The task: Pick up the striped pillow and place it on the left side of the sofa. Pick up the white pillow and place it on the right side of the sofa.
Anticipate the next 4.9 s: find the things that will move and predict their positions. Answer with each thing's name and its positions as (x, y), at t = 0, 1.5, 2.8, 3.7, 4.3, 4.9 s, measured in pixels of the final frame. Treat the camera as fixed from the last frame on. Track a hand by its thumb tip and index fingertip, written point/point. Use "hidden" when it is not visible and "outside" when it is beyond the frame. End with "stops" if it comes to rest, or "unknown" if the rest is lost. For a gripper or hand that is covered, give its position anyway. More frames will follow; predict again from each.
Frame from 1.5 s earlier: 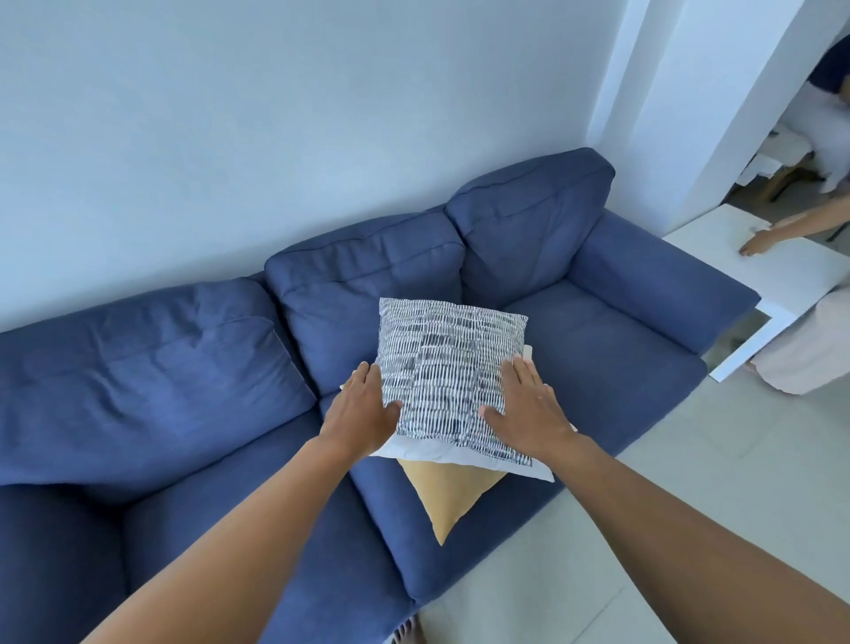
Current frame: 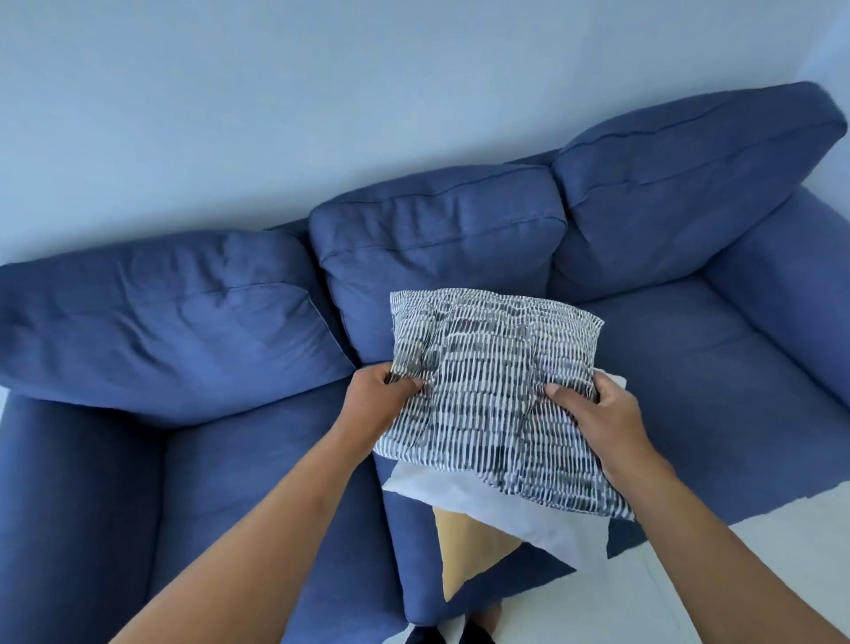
black and white striped pillow: (494, 392) (197, 481) (210, 399) stops
white pillow: (511, 513) (511, 513) (511, 513) (511, 513) (519, 431) (633, 427)
left hand: (410, 384)/(407, 395) (80, 499)/(97, 495) (125, 447)/(130, 430) (390, 504)/(384, 467) (454, 487)/(430, 446) (533, 376)/(532, 373)
right hand: (545, 386)/(551, 375) (216, 441)/(227, 443) (229, 400)/(256, 398) (526, 504)/(548, 480) (562, 511)/(596, 512) (739, 433)/(720, 439)

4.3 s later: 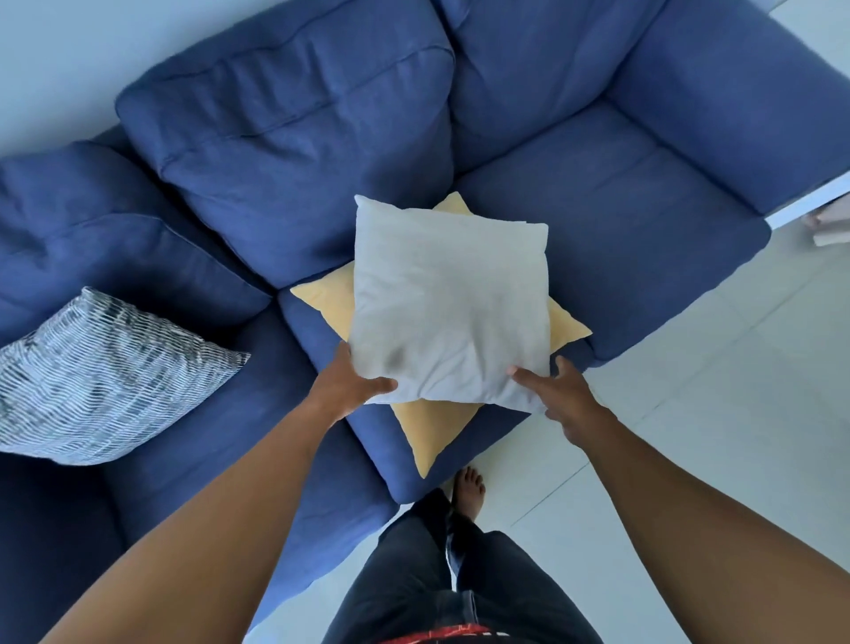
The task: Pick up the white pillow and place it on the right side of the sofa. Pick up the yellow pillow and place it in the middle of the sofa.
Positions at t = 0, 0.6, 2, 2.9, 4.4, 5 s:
white pillow: (449, 305) (517, 265) (667, 54) (570, 94) stops
left hand: (397, 381)/(364, 350) (437, 234)/(436, 231) outside (597, 82)/(556, 88) (543, 387)/(486, 391) (470, 394)/(411, 388)
right hand: (506, 368)/(539, 359) (659, 231)/(641, 246) outside (642, 44)/(635, 47) (607, 299)/(580, 249) (531, 317)/(515, 273)

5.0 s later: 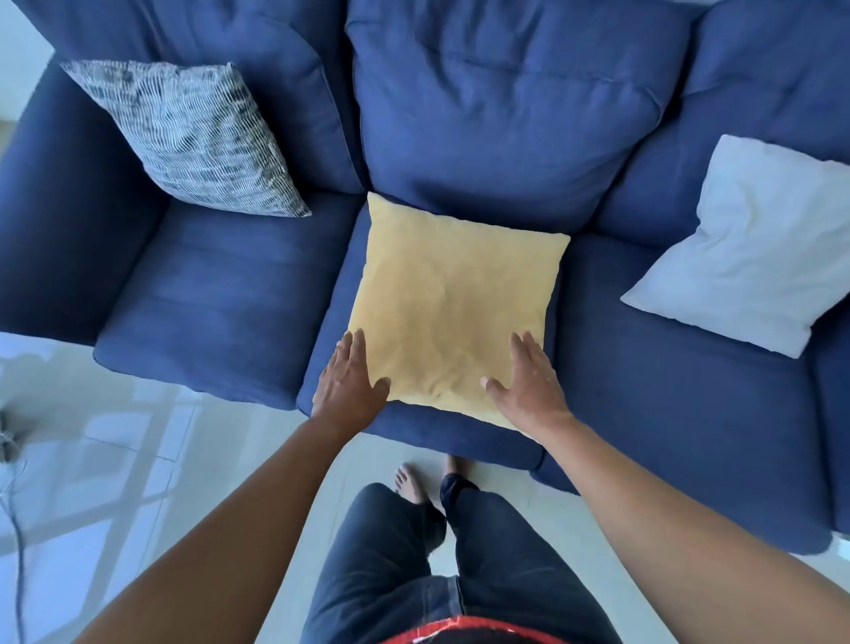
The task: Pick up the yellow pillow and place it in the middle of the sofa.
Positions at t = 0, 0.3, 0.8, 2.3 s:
yellow pillow: (452, 308) (452, 308) (450, 301) (454, 259)
left hand: (384, 377)/(353, 330) (388, 389)/(357, 338) (379, 361)/(362, 350) (388, 211)/(378, 205)
right hand: (487, 373)/(518, 332) (479, 392)/(523, 351) (487, 379)/(507, 370) (518, 231)/(532, 236)

